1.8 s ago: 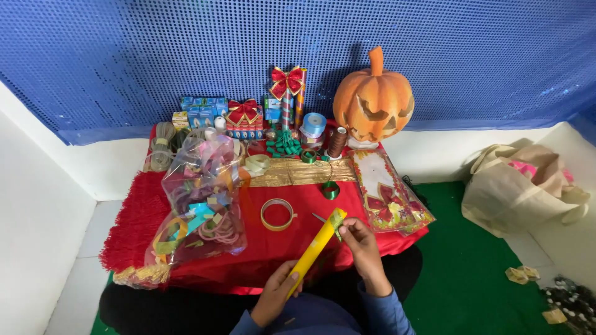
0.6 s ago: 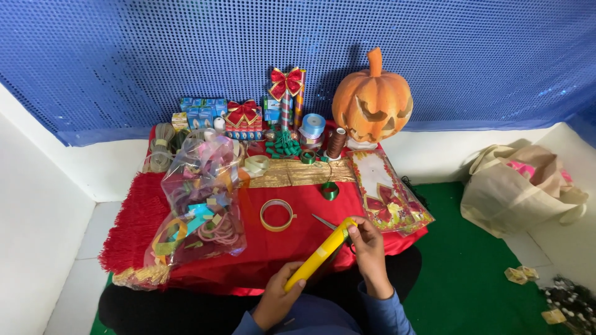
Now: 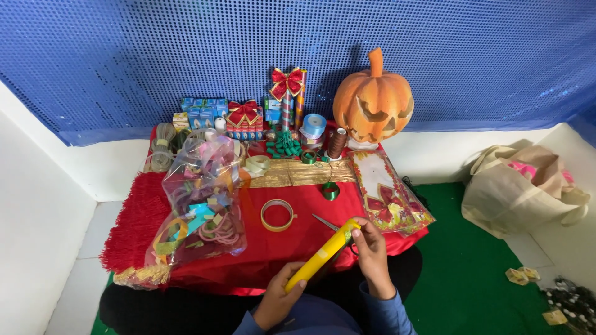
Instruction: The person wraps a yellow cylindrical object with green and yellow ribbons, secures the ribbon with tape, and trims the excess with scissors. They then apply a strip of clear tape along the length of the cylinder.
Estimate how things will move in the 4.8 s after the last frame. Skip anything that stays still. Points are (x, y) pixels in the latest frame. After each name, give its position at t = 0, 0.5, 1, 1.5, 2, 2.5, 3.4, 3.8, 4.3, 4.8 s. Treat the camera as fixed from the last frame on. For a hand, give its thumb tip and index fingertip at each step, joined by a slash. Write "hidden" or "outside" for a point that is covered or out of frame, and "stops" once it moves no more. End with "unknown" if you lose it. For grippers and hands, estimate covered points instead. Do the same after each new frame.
yellow cylinder: (321, 256) (322, 257) (320, 256) (321, 256) (316, 258) (314, 260) (309, 267) (306, 278) (309, 261) (305, 263)
green glitter ribbon: (343, 248) (339, 256) (341, 253) (343, 246) (339, 233) (339, 236) (329, 240) (322, 249) (320, 245) (313, 245)
left hand: (305, 280)/(306, 266) (305, 284)/(304, 262) (303, 282)/(302, 262) (303, 280)/(305, 267) (298, 277)/(307, 271) (297, 275)/(309, 277) (293, 279)/(309, 291) (291, 287)/(303, 307) (296, 268)/(305, 268) (298, 271)/(308, 273)
right hand: (355, 229)/(350, 221) (359, 231)/(349, 225) (356, 227)/(349, 221) (353, 231)/(349, 218) (342, 237)/(346, 238) (348, 236)/(349, 242) (334, 243)/(337, 240) (327, 250)/(325, 231) (324, 241)/(324, 233) (318, 245)/(319, 228)

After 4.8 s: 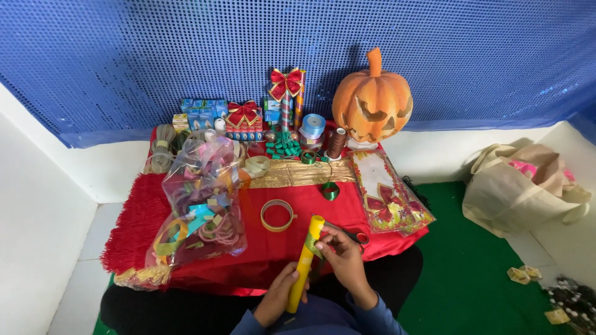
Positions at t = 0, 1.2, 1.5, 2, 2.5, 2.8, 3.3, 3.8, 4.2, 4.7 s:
yellow cylinder: (305, 262) (299, 271) (300, 271) (301, 269) (300, 267) (300, 267) (298, 268) (298, 269) (297, 272) (299, 274)
green glitter ribbon: (313, 245) (309, 249) (309, 250) (309, 248) (308, 249) (307, 249) (306, 249) (303, 250) (303, 253) (304, 256)
left hand: (299, 271)/(309, 272) (292, 272)/(308, 288) (291, 271)/(311, 287) (300, 273)/(305, 273) (298, 269)/(305, 270) (299, 271)/(303, 269) (295, 267)/(305, 271) (290, 265)/(306, 273) (287, 263)/(312, 278) (295, 247)/(310, 275)
right hand: (318, 245)/(319, 228) (308, 255)/(307, 242) (308, 254)/(308, 247) (310, 251)/(308, 245) (314, 249)/(316, 226) (312, 252)/(317, 227) (311, 250)/(314, 229) (308, 252)/(304, 242) (306, 255)/(303, 252) (308, 258)/(304, 254)

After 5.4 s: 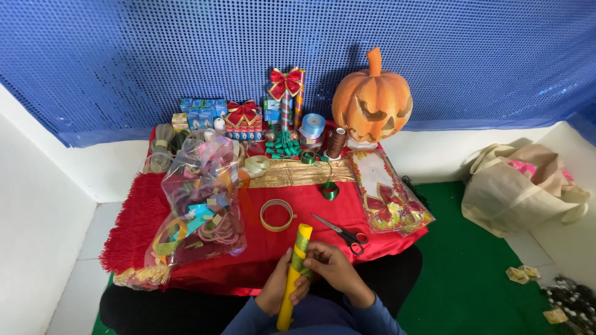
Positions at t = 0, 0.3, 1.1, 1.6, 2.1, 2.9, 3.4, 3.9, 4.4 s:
yellow cylinder: (294, 274) (294, 275) (294, 274) (295, 274) (288, 265) (310, 272) (308, 269) stops
green glitter ribbon: (300, 260) (299, 260) (297, 259) (300, 258) (292, 255) (311, 263) (309, 259) stops
left hand: (291, 247)/(297, 284) (291, 248)/(299, 281) (288, 248)/(299, 281) (285, 252)/(305, 282) (296, 271)/(288, 266) (311, 278)/(315, 274) (303, 269)/(304, 254) (297, 266)/(302, 259) (305, 274)/(302, 258)
right hand: (304, 261)/(298, 254) (303, 260)/(297, 253) (303, 260)/(297, 251) (303, 258)/(297, 254) (296, 255)/(295, 250) (318, 266)/(317, 262) (314, 266)/(317, 266) (312, 268)/(314, 266) (310, 268)/(306, 264)

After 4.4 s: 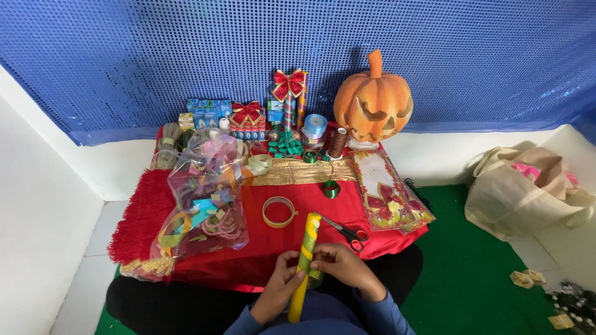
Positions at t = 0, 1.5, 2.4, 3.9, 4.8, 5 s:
yellow cylinder: (304, 266) (300, 256) (297, 255) (300, 256) (299, 241) (299, 240)
green glitter ribbon: (305, 258) (301, 248) (298, 247) (302, 248) (299, 241) (299, 242)
left hand: (304, 271)/(301, 256) (298, 268)/(305, 260) (290, 258)/(296, 254) (292, 270)/(306, 283) (294, 263)/(301, 267) (291, 261)/(302, 265)
right hand: (309, 265)/(304, 261) (305, 258)/(303, 247) (299, 259)/(295, 250) (303, 265)/(294, 258) (304, 253)/(306, 260) (306, 253)/(308, 258)

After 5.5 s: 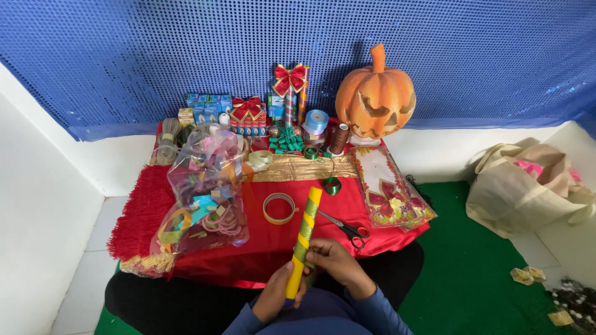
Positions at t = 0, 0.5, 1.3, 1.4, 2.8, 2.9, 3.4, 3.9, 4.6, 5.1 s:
yellow cylinder: (303, 243) (308, 232) (307, 237) (307, 237) (283, 250) (283, 250) (279, 242) (272, 239) (271, 244) (274, 248)
green glitter ribbon: (303, 243) (309, 231) (307, 235) (307, 237) (281, 249) (281, 249) (279, 242) (272, 239) (271, 244) (274, 248)
left hand: (291, 261)/(309, 274) (298, 262)/(304, 261) (299, 262)/(312, 263) (300, 263)/(301, 250) (283, 250)/(289, 240) (282, 249)/(289, 239) (271, 237)/(283, 232) (267, 237)/(273, 232) (275, 248)/(275, 235) (277, 255)/(278, 237)
right hand: (305, 257)/(297, 254) (308, 246)/(304, 243) (309, 251)/(303, 249) (308, 254)/(303, 248) (305, 260)/(300, 258) (307, 261)/(300, 257) (303, 263)/(304, 250) (298, 263)/(302, 242) (319, 244)/(314, 234) (325, 243)/(326, 234)

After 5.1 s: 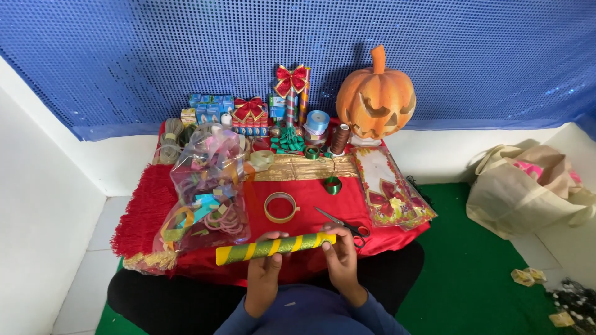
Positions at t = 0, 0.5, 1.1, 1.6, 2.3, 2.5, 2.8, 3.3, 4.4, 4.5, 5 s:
yellow cylinder: (276, 247) (279, 251) (275, 249) (273, 246) (257, 254) (256, 253) (248, 247) (239, 257) (241, 207) (240, 206) (244, 212)
green glitter ribbon: (276, 247) (279, 251) (275, 249) (273, 246) (257, 254) (256, 253) (248, 247) (239, 257) (241, 207) (240, 206) (244, 212)
left hand: (278, 253)/(279, 236) (289, 255)/(283, 235) (285, 253)/(279, 241) (283, 248)/(276, 234) (302, 256)/(302, 247) (298, 254)/(297, 247) (287, 253)/(286, 248) (278, 257)/(273, 250) (279, 209)/(282, 210) (278, 208)/(280, 209) (280, 216)/(272, 232)
right hand: (326, 242)/(326, 234) (328, 243)/(332, 231) (324, 244)/(330, 232) (320, 242)/(322, 232) (305, 252)/(309, 239) (303, 253)/(307, 239) (306, 240)/(303, 229) (288, 224)/(283, 214) (322, 211)/(319, 205) (335, 214)/(332, 206) (328, 223)/(326, 219)

